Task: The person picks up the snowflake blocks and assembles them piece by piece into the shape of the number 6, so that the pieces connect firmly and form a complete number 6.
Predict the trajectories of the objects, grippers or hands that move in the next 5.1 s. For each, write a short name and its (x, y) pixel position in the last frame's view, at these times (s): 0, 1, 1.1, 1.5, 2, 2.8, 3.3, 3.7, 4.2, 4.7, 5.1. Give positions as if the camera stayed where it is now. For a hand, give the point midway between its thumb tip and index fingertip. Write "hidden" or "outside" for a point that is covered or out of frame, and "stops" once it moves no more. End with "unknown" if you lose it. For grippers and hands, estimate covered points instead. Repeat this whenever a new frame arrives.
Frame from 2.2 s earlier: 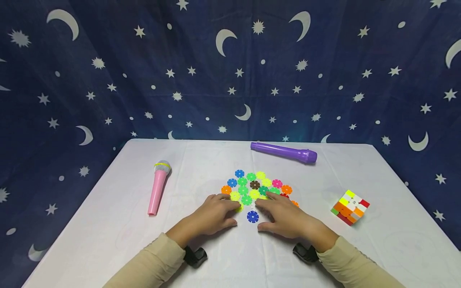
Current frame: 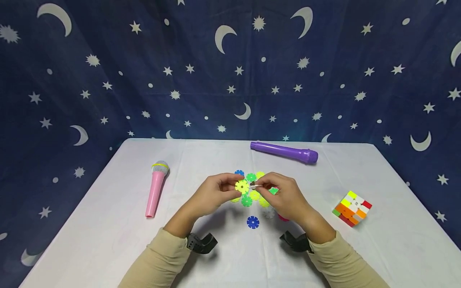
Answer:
yellow snowflake block: (242, 186) (245, 188) (245, 188) (242, 191) (232, 186) (232, 186) (232, 188) (230, 188) (230, 187) (229, 188) (232, 191)
white snowflake block: (254, 186) (255, 186) (255, 187) (252, 188) (243, 185) (242, 188) (242, 188) (242, 187) (242, 185) (241, 187) (241, 190)
yellow snowflake block: (264, 202) (264, 202) (264, 202) (264, 202) (264, 202) (264, 200) (265, 195) (256, 189) (254, 186) (253, 188) (251, 185)
right hand: (257, 189) (258, 190) (258, 191) (255, 191) (265, 196) (266, 200) (266, 199) (258, 186) (256, 189) stops

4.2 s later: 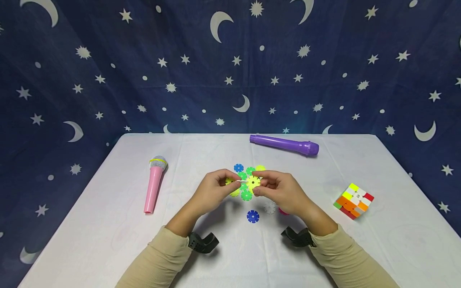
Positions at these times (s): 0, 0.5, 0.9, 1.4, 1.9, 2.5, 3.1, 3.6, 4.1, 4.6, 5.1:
white snowflake block: (241, 181) (240, 182) (240, 185) (236, 186) stops
yellow snowflake block: (253, 182) (252, 184) (249, 181) (246, 181) (241, 181) (241, 182) (240, 183) (241, 183) (242, 183) (242, 182) (241, 179)
yellow snowflake block: (254, 190) (254, 190) (254, 190) (254, 190) (254, 190) (254, 190) (257, 192) (259, 196) (261, 189) (259, 182) (257, 182)
right hand: (255, 184) (253, 186) (254, 183) (254, 184) (260, 185) (258, 193) (260, 194) (260, 195) (259, 190) (258, 184) (256, 183)

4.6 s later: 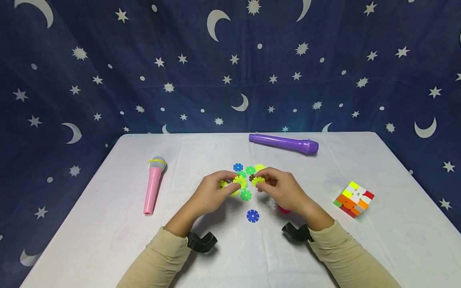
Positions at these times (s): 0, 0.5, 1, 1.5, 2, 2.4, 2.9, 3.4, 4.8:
yellow snowflake block: (224, 185) (224, 185) (225, 186) (225, 188) (229, 201) (229, 201) (228, 202) stops
yellow snowflake block: (258, 182) (255, 182) (253, 181) (252, 181) (252, 181) (250, 183) (244, 180) stops
right hand: (257, 183) (255, 183) (256, 184) (256, 183) (255, 183) (254, 185) (257, 181) (265, 187) (262, 195)

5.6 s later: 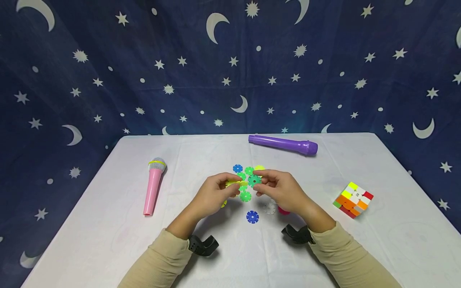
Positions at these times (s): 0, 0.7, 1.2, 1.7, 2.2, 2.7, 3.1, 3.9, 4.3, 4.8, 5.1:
yellow snowflake block: (223, 204) (224, 204) (223, 206) (220, 207) (219, 209) (221, 214) (224, 215) (229, 220) (226, 220) (225, 219) (224, 216)
yellow snowflake block: (230, 184) (229, 185) (229, 186) hidden hidden hidden hidden hidden hidden hidden (225, 200)
yellow snowflake block: (241, 183) (241, 184) (238, 184) (231, 180) (230, 185) (231, 188) hidden hidden hidden hidden hidden
dark green snowflake block: (254, 181) (252, 185) (251, 183) (241, 178) (242, 180) (243, 184) (241, 181) (241, 183) (240, 184) (240, 184) (233, 179)
white snowflake block: hidden hidden hidden (274, 198) (273, 196) (265, 185) (254, 181) (251, 183) (250, 184) (248, 184) (243, 177)
right hand: (256, 182) (252, 186) (252, 185) (269, 189) (273, 196) (265, 188) (259, 184) (256, 184) (256, 186) (254, 186) (251, 191)

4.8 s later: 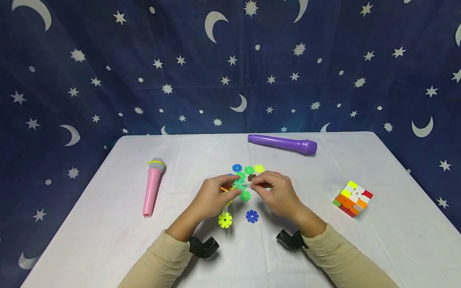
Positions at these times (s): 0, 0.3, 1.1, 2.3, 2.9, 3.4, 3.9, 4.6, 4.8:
white snowflake block: (225, 210) (224, 206) (227, 210) (224, 213) (225, 214) (226, 214) (224, 216) (219, 217) (221, 219)
yellow snowflake block: hidden (225, 200) (224, 202) (224, 204) (225, 206) (225, 206) (221, 208) (216, 208) (217, 210)
dark green snowflake block: (239, 184) (233, 179) (229, 182) (230, 184) (232, 188) (231, 189) (223, 185) stops
white snowflake block: (248, 183) (242, 177) (239, 177) (242, 180) (242, 183) (241, 183) (234, 182) hidden hidden
light green snowflake block: (245, 195) (245, 195) (254, 199) (254, 179) (253, 179) (252, 181) (242, 180) stops
right hand: (253, 186) (250, 190) (253, 203) (256, 180) (255, 181) (254, 183) (254, 188) (265, 205) (266, 204)

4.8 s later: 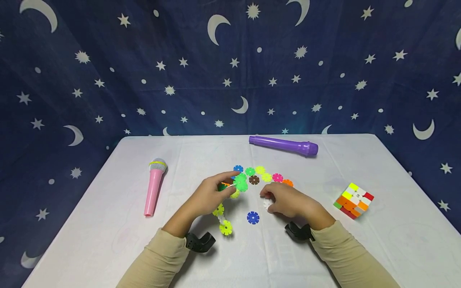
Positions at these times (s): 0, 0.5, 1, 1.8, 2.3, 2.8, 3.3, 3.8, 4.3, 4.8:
yellow snowflake block: (226, 228) (231, 234) (235, 234) (236, 231) (235, 233) (230, 227) (235, 226) (236, 232) stops
white snowflake block: (222, 219) (226, 225) (228, 226) (230, 223) (228, 224) (224, 219) (227, 220) (228, 226) stops
yellow snowflake block: (218, 210) (220, 216) (223, 216) (224, 215) (222, 215) (217, 211) (219, 212) (220, 218) stops
dark green snowflake block: (221, 187) hidden hidden hidden hidden hidden hidden (221, 201) stops
light green snowflake block: (241, 181) (240, 185) (241, 183) (240, 182) (240, 183) (233, 179) (230, 177) (230, 182) stops
white snowflake block: (267, 203) (262, 190) (253, 184) (250, 183) (248, 184) (242, 178) (240, 177) (240, 181) stops
dark blue snowflake block: (253, 218) (253, 218) (253, 218) (253, 218) (253, 218) (253, 218) (253, 218) (254, 202) (253, 182) (253, 181)
right hand: (267, 205) (261, 194) (257, 186) (255, 187) (254, 189) (251, 192) (251, 218) (255, 202) (256, 182) (256, 181)

